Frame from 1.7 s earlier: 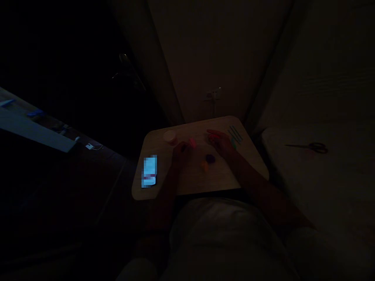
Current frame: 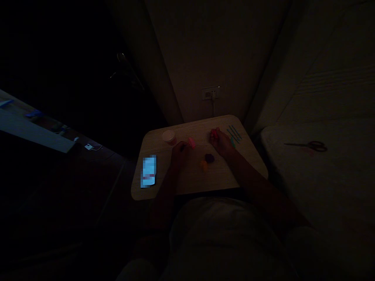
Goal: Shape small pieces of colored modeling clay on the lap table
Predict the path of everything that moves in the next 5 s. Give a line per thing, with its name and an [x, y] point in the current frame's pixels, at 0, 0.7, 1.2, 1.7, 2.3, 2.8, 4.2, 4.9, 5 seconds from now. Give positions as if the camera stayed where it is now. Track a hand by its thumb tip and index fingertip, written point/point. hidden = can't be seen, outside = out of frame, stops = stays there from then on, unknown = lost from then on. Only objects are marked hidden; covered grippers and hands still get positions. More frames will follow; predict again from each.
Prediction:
right hand: [215, 126]/[215, 131] [221, 122]/[222, 138] [215, 127]/[217, 133] [213, 135]/[215, 132] [222, 127]/[227, 138] [216, 131]/[217, 129] [211, 134]/[214, 129] [209, 135]/[210, 130] [209, 135]/[210, 130]

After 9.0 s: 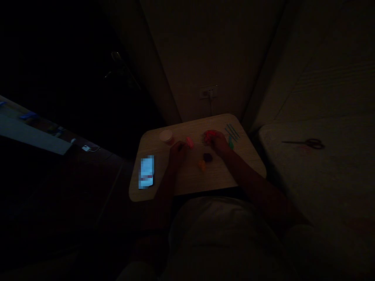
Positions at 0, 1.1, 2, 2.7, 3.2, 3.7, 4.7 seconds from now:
right hand: [207, 134]/[206, 134] [207, 136]/[206, 132] [208, 135]/[207, 130] [207, 134]/[207, 130] [209, 136]/[210, 130] [208, 135]/[212, 129] [212, 130]/[207, 126]

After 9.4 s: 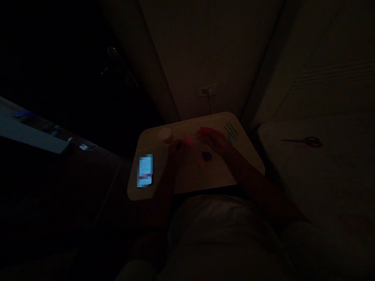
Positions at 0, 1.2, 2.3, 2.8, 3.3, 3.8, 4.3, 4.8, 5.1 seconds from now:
red modeling clay: [206, 131] hidden [198, 141] [199, 138] [198, 138] [200, 139] [198, 137] [200, 138] [203, 134]
left hand: [186, 144]/[186, 146] [206, 141]/[210, 134] [199, 140]/[200, 143] [200, 137]/[200, 138] [200, 138]/[196, 142] [202, 137]/[200, 138] [198, 137]/[198, 135] [198, 139]/[200, 135] [197, 143]/[196, 134]
right hand: [207, 131]/[204, 130] [201, 139]/[200, 137] [198, 138]/[197, 139] [200, 134]/[202, 138] [198, 139]/[198, 137] [200, 139]/[200, 137] [201, 139]/[199, 134] [197, 141]/[197, 137] [200, 135]/[200, 134]

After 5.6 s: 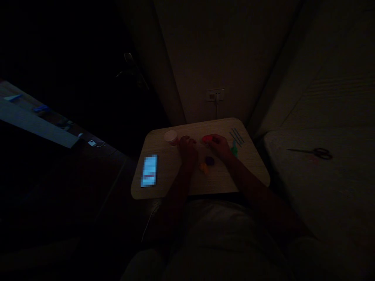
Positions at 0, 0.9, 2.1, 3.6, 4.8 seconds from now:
red modeling clay: [208, 139] [204, 143] stops
left hand: [192, 147]/[196, 143] [205, 144]/[205, 146] [199, 141]/[200, 145] [206, 145]/[206, 145] [204, 143]/[204, 142]
right hand: [205, 141]/[206, 140] [206, 140]/[206, 146] [201, 149]/[202, 146] [204, 151]/[202, 149] [204, 144]/[203, 136]

